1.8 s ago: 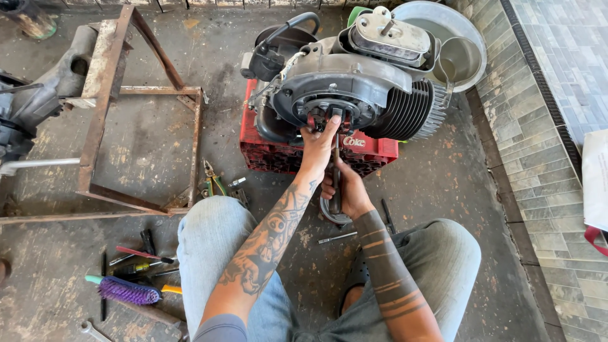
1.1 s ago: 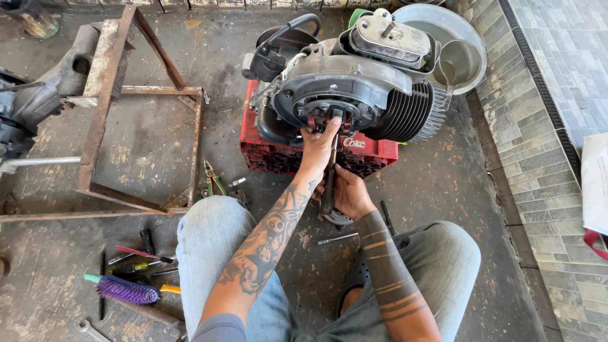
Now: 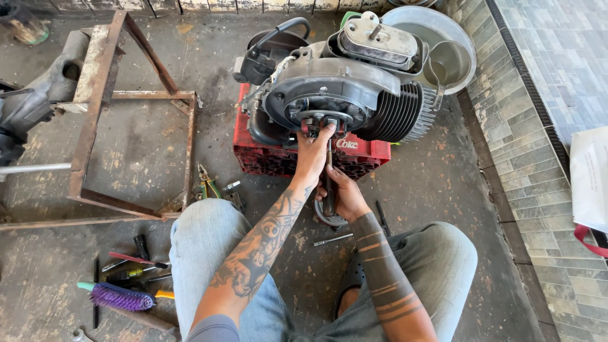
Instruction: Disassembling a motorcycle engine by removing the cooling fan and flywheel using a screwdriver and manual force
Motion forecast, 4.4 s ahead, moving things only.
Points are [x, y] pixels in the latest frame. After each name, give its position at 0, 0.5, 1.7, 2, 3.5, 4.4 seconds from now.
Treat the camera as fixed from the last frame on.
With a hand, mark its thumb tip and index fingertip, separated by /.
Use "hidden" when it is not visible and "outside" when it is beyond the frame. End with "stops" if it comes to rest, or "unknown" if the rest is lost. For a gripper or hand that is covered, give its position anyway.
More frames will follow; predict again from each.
round stator plate with coils: [321, 122] [320, 123] [321, 125] [321, 126] [321, 139] [316, 158]
dark-handled screwdriver: [329, 182] [327, 182] [326, 182] [330, 183] [333, 198] [330, 209]
left hand: [337, 123]/[311, 122] [330, 125]/[309, 122] [326, 126]/[307, 126] [326, 128]/[308, 128] [331, 146]/[311, 138] [323, 165]/[311, 155]
right hand: [330, 165]/[323, 169] [334, 167]/[324, 171] [326, 171]/[324, 170] [338, 164]/[326, 173] [330, 177]/[324, 179] [322, 188]/[319, 191]

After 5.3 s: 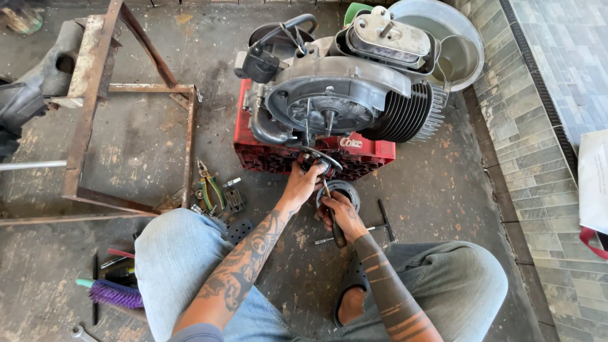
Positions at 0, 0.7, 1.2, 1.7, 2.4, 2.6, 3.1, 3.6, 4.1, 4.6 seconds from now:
round stator plate with coils: [315, 160] [316, 163] [317, 164] [317, 175] [312, 178] [311, 179] [313, 185] [313, 182] stops
dark-handled screwdriver: [333, 217] [332, 217] [332, 216] [334, 228] [326, 251] [317, 271] [325, 257] stops
left hand: [326, 165]/[310, 163] [324, 165]/[307, 165] [326, 170]/[307, 166] [333, 188]/[311, 169] [324, 195]/[306, 171] [322, 193]/[306, 171] [324, 205]/[310, 175] [322, 203]/[307, 172] [324, 202]/[311, 173] [324, 199]/[312, 170]
right hand: [323, 197]/[320, 200] [323, 199]/[321, 202] [323, 200]/[321, 202] [323, 204]/[322, 205] [328, 255]/[327, 253] [315, 273]/[314, 265] [301, 231]/[298, 222] [300, 227]/[303, 224] [373, 209]/[373, 206] [361, 140]/[365, 133]

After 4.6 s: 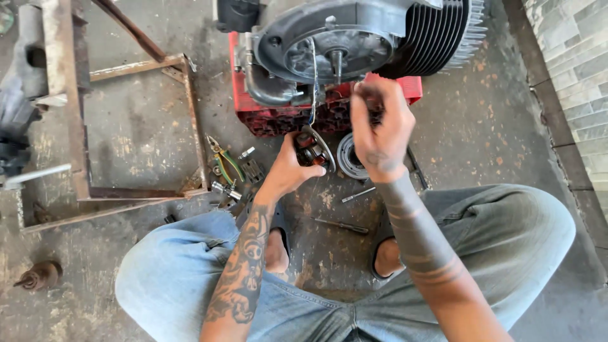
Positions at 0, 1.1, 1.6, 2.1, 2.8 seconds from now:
right hand: [353, 96]/[357, 86] [306, 54]/[318, 53] outside outside outside

